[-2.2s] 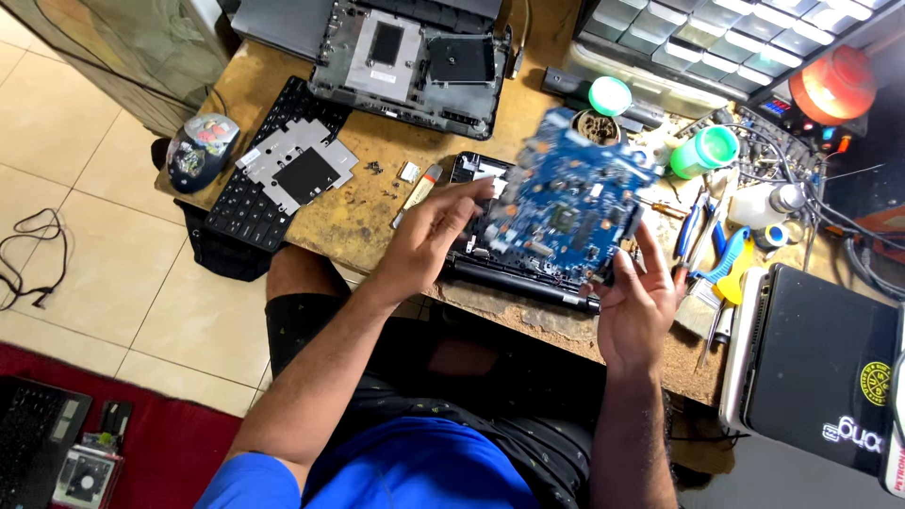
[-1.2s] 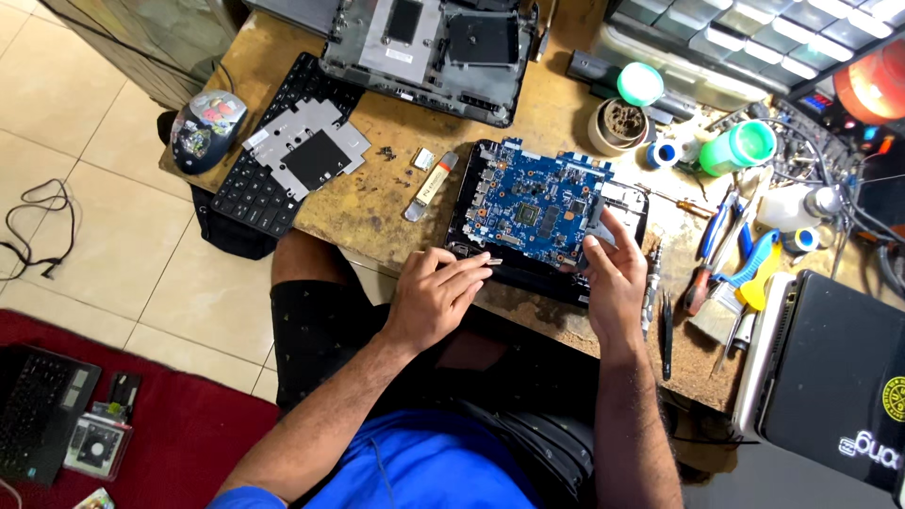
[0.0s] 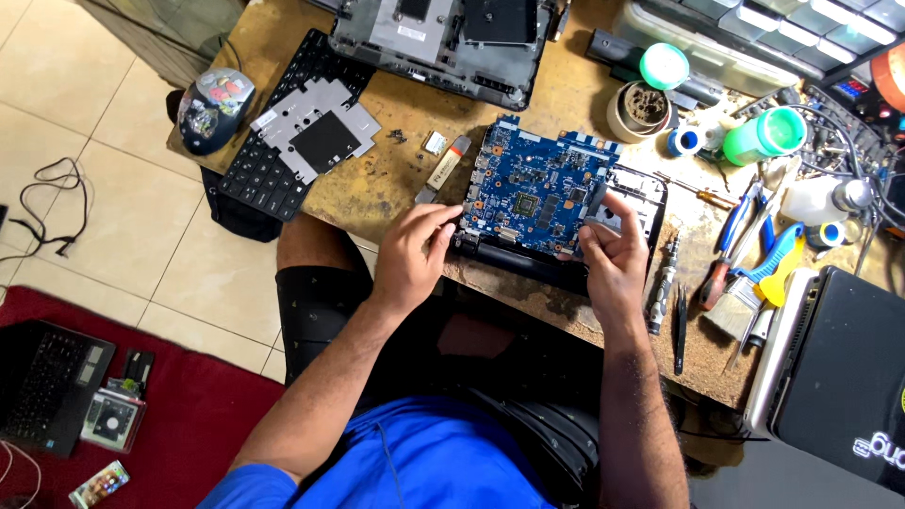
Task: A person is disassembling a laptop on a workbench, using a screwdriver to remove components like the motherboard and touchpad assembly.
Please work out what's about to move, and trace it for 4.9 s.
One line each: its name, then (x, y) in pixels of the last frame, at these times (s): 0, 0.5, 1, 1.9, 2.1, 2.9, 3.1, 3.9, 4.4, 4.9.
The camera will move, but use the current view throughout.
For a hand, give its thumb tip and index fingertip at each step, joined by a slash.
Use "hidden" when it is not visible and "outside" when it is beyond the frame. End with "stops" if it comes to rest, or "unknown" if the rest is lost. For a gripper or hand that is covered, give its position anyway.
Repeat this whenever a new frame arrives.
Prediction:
left hand: (447, 222)/(458, 209) (459, 214)/(463, 206) (464, 211)/(466, 202) (467, 209)/(467, 208) (467, 207)/(468, 209) (481, 190)/(478, 189) (464, 207)/(474, 206) (461, 227)/(464, 215) (470, 216)/(467, 217) (466, 217)/(463, 218)
right hand: (582, 228)/(601, 191) (575, 233)/(595, 200) (574, 233)/(600, 210) (572, 237)/(598, 219) (566, 237)/(595, 219) (574, 241)/(608, 195) (573, 235)/(610, 193) (550, 179)/(566, 149) (548, 178)/(551, 155) (545, 180)/(550, 161)

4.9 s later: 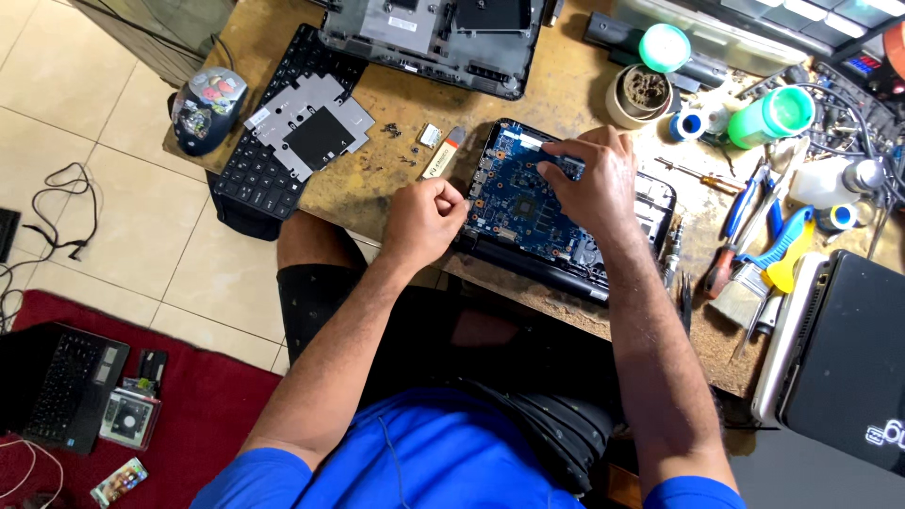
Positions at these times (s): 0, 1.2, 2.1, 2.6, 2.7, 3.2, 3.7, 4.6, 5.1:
left hand: (463, 208)/(460, 209) (480, 168)/(479, 169) (551, 200)/(557, 201) (561, 212)/(588, 229) (555, 213)/(586, 230) (560, 238)/(577, 236) (559, 249)/(564, 237) (564, 262)/(564, 256) (562, 260)/(560, 258)
right hand: (543, 168)/(547, 147) (574, 214)/(597, 184) (604, 245)/(612, 231) (586, 266)/(589, 256) (584, 267)/(586, 256) (588, 282)/(588, 278) (592, 272)/(583, 270) (569, 266)/(577, 267) (570, 267)/(574, 267)

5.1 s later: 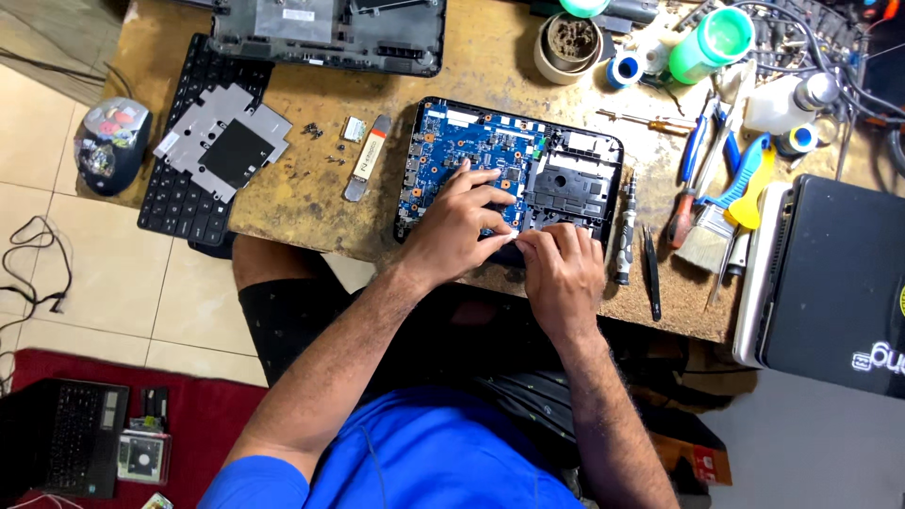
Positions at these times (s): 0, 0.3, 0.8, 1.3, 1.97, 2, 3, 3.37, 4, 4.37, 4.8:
silver and black precision screwdriver: (626, 229) (626, 229) (626, 229) (626, 229) (626, 229) (626, 229) (626, 229) (626, 229) (626, 229) (637, 202) (639, 216)
left hand: (512, 236)/(510, 234) (513, 237)/(514, 234) (509, 238)/(510, 233) (508, 234)/(506, 230) (511, 225)/(509, 224) (511, 224)/(509, 224) (522, 250)/(519, 241) (524, 254)/(519, 240) (510, 263)/(512, 208) (513, 264)/(509, 208) (344, 133)/(352, 110)
right hand: (519, 242)/(524, 241) (518, 242)/(528, 243) (521, 241)/(531, 247) (517, 240)/(525, 243) (521, 238)/(525, 235) (522, 239)/(526, 236) (550, 249)/(537, 250) (554, 250)/(538, 250) (642, 233)/(649, 215) (633, 213)/(641, 208) (646, 227)/(650, 219)

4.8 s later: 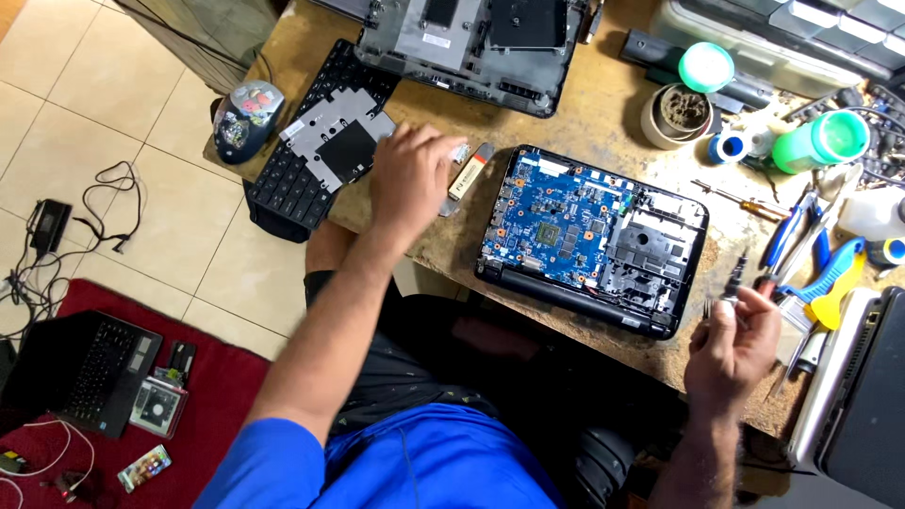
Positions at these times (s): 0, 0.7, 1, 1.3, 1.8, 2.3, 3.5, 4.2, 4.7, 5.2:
silver and black precision screwdriver: (730, 294) (716, 288) (692, 295) (706, 275) (660, 275) (650, 272) (629, 283) (743, 294) (711, 279) (704, 270)
small white Wi-Fi card: (458, 151) (488, 156) (627, 259) (649, 275) (625, 284) (620, 285) stops
left hand: (450, 154)/(463, 136) (486, 163)/(482, 151) (624, 260)/(633, 257) (639, 276)/(634, 266) (615, 302)/(612, 298) (616, 302)/(613, 300) (608, 299)/(600, 295) (618, 289)/(633, 270) (407, 175)/(408, 165) (441, 190)/(430, 184)
right hand: (726, 305)/(732, 298) (693, 299)/(714, 290) (638, 282)/(653, 262) (663, 278)/(669, 267) (637, 280)/(638, 270) (627, 281)/(629, 272) (622, 296)/(630, 273) (738, 301)/(724, 277) (694, 297)/(718, 277) (690, 292)/(706, 278)

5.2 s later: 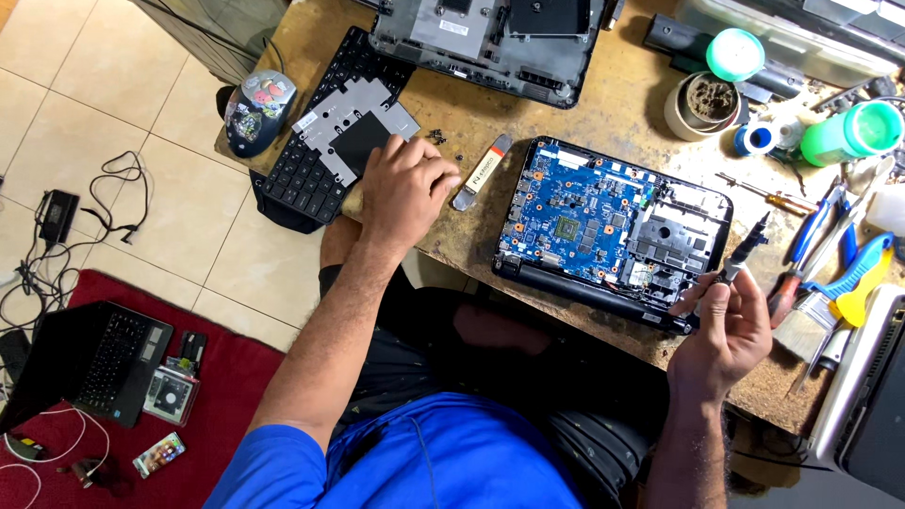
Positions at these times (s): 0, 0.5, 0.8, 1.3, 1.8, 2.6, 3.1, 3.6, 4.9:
silver and black precision screwdriver: (735, 263) (739, 270) (741, 276) (734, 281) (739, 283) (734, 278) (737, 285) (749, 318) (768, 348)
tiny screw: hidden hidden hidden hidden hidden hidden hidden (680, 262) (695, 280)
left hand: (461, 178)/(450, 172) (457, 174)/(452, 170) (455, 178)/(456, 170) (463, 164)/(453, 171) (455, 140)/(449, 148) (461, 171)/(452, 171) (482, 164)/(483, 172) (682, 266)/(674, 264) (691, 281)/(692, 271)
right hand: (720, 286)/(736, 272) (724, 291)/(734, 280) (726, 298)/(739, 284) (723, 299)/(726, 287) (726, 300)/(730, 286) (722, 298)/(730, 283) (714, 298)/(751, 280) (754, 322)/(770, 320) (776, 355)/(790, 357)

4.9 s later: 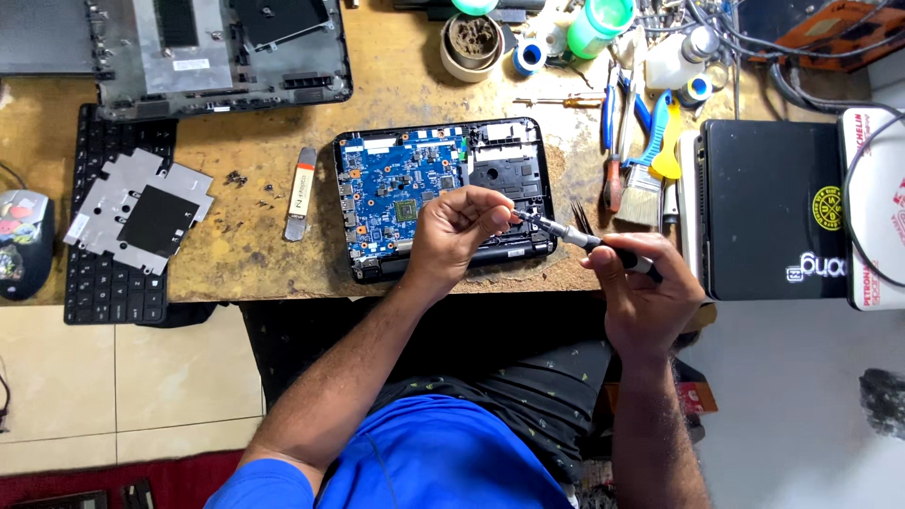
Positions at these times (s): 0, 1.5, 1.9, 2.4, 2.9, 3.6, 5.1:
silver and black precision screwdriver: (590, 243) (550, 221) (526, 222) (523, 218) (526, 221) (530, 224) (523, 198)
left hand: (512, 214)/(511, 204) (479, 239)/(473, 243) (478, 238)/(475, 239) (476, 238)/(473, 240) (485, 237)/(486, 233) (486, 236)/(490, 220) (482, 207)/(483, 193)
right hand: (596, 247)/(609, 242) (533, 218)/(535, 213) (521, 223)/(520, 219) (503, 209)/(512, 200) (509, 218)/(497, 192) (514, 239)/(506, 220) (501, 204)/(502, 205)

